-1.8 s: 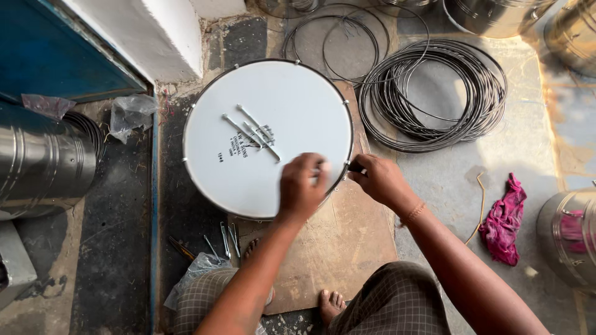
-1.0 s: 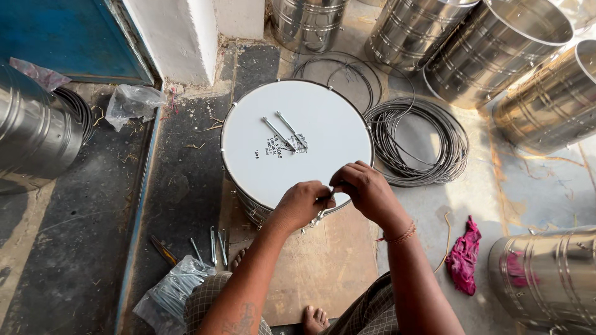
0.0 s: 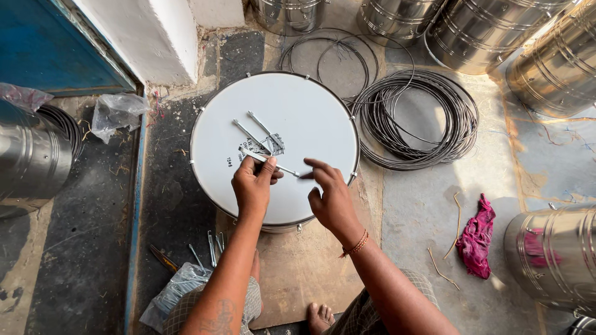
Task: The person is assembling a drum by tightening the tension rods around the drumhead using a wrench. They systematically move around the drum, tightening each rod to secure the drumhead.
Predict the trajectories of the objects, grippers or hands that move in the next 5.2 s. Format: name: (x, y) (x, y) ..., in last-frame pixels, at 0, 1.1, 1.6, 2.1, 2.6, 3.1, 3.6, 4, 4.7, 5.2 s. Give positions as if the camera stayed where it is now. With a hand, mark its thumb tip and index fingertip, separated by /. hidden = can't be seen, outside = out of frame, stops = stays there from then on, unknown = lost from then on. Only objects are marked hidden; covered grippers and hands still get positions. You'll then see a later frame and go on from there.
steel drum with white drumhead: (275, 151) (275, 151) (275, 151) (275, 151) (275, 151) (275, 151) (275, 151) (283, 145) (281, 143) (284, 140)
metal hooked tension rod: (270, 163) (241, 149) (238, 153) (202, 147) (245, 147) (291, 169) (365, 193) (352, 193) (372, 177) (363, 185)
left hand: (275, 158)/(274, 163) (250, 145)/(249, 150) (252, 147)/(247, 154) (235, 153)/(236, 157) (263, 158)/(259, 164) (295, 175)/(285, 178) (230, 153)/(218, 150) (213, 165)/(200, 159) (326, 205)/(320, 193) (333, 205)/(326, 193)
right hand: (315, 194)/(302, 174) (295, 190)/(294, 183) (293, 254)/(291, 250) (252, 238)/(251, 236) (265, 267)/(266, 269) (312, 218)/(306, 219) (354, 189)/(354, 196) (349, 185)/(347, 189) (380, 171)/(382, 178) (363, 186)/(372, 188)

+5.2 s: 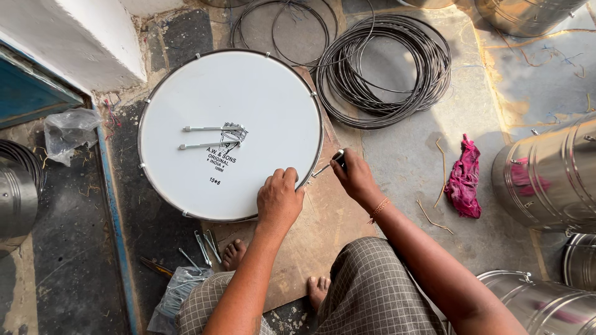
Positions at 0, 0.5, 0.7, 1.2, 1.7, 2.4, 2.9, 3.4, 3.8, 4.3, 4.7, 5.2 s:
steel drum with white drumhead: (231, 137) (231, 135) (232, 136) (238, 129) (248, 125) (251, 122) (248, 122) (246, 122) stops
metal hooked tension rod: (327, 165) (313, 171) (312, 173) hidden hidden hidden hidden hidden hidden hidden hidden hidden
left hand: (303, 191)/(293, 180) (304, 190)/(293, 179) (305, 189)/(293, 182) (359, 152)/(345, 119) (356, 156)/(343, 121) stops
right hand: (332, 163)/(343, 162) (314, 173)/(321, 167) (317, 175)/(324, 168) (332, 194)/(330, 190) (315, 183)/(321, 176) (314, 178)/(320, 168) (312, 179)/(318, 170) (313, 177)/(317, 169) (330, 163)/(331, 153) (326, 172)/(334, 152) (314, 181)/(323, 170) (314, 177)/(318, 166)

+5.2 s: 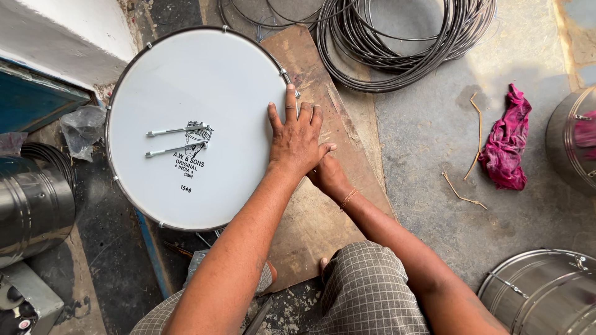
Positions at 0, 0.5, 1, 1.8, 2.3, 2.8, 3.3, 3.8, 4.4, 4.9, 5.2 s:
steel drum with white drumhead: (200, 129) (200, 130) (199, 133) (179, 159) stops
metal hooked tension rod: (176, 150) (176, 150) (176, 150) (179, 182) (177, 190) (179, 188) (191, 191) (196, 193) (183, 193) (184, 190) (206, 200)
left hand: (335, 148)/(317, 109) (334, 147)/(316, 108) (335, 144)/(316, 106) (188, 185)/(186, 187) (186, 187)/(181, 187) (189, 183)/(185, 183) (195, 191)/(190, 191) (195, 190)/(190, 191) (193, 195)/(188, 196) (188, 193)/(182, 198) (217, 202)/(205, 202)
right hand: (303, 169)/(307, 156) (309, 166)/(311, 159) (309, 163)/(307, 158) (227, 225)/(230, 208) (227, 216)/(204, 201) (217, 198)/(207, 184) (217, 206)/(222, 192) (217, 208)/(225, 197) (212, 218)/(220, 201) (224, 219)/(228, 203) (206, 206)/(211, 198)

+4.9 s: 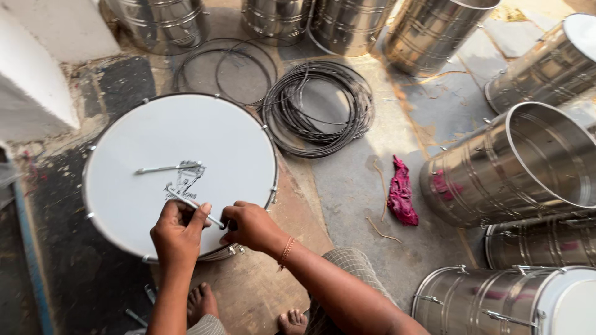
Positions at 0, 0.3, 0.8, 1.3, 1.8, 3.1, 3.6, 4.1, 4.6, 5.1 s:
steel drum with white drumhead: (180, 178) (180, 178) (182, 185) (188, 189) (179, 187) (183, 185) (186, 180) (190, 174) (200, 169) (203, 170)
metal hooked tension rod: (196, 207) (219, 212) (267, 229) (284, 176) (285, 192) (270, 201) (274, 203) hidden hidden hidden
left hand: (206, 205)/(197, 211) (222, 219)/(212, 219) (117, 239)/(101, 249) (191, 262)/(192, 272) (250, 216)/(240, 224) (271, 205)/(265, 196) (272, 201)/(263, 196) (300, 168)/(279, 140) (299, 170)/(277, 145) (298, 172)/(276, 148)
right hand: (223, 238)/(227, 223) (222, 214)/(222, 212) (257, 215)/(261, 221) (279, 169)/(284, 174) (286, 186)/(296, 183) (276, 206)/(274, 201) (280, 210)/(281, 205) (281, 223)/(283, 219) (267, 218)/(272, 208) (268, 217)/(273, 202)

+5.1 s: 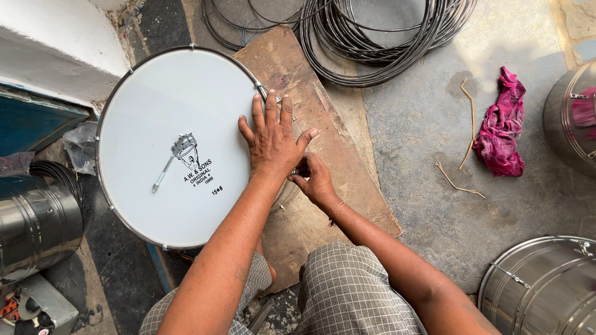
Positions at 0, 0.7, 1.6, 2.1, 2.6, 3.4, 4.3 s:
steel drum with white drumhead: (189, 147) (184, 146) (182, 147) (173, 149) (162, 147) (116, 188) (116, 188)
left hand: (314, 133)/(285, 99) (311, 133)/(284, 100) (315, 132)/(285, 101) (314, 131)/(285, 99) (311, 131)/(284, 96) (206, 142)/(178, 121) (192, 238)/(182, 238)
right hand: (290, 177)/(297, 161) (292, 174)/(292, 156) (305, 161)/(313, 142) (289, 179)/(291, 160) (294, 169)/(293, 159) (314, 183)/(314, 176) (548, 330)/(580, 329)

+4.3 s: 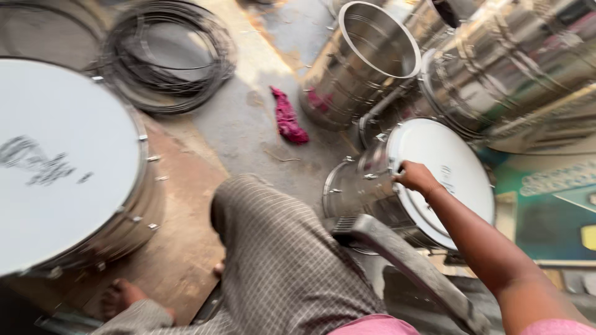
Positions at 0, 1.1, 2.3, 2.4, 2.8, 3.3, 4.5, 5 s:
steel drum with white drumhead: (51, 172) (98, 155) (83, 157) (84, 158) (78, 150) stops
small steel wrench: hidden (216, 220) hidden hidden (200, 210) (203, 218) (192, 220) (205, 197)
left hand: (108, 283)/(88, 297) (193, 211)/(150, 182) (182, 199)/(173, 184) (181, 199)/(173, 184) (174, 198)/(166, 183) (174, 198)/(163, 189) stops
right hand: (394, 178)/(403, 171) (219, 235)/(224, 227) (184, 222)/(179, 225) (186, 223)/(179, 224) (201, 209)/(203, 214) (203, 226)/(204, 225) (187, 229)/(189, 226) (213, 194)/(214, 195)

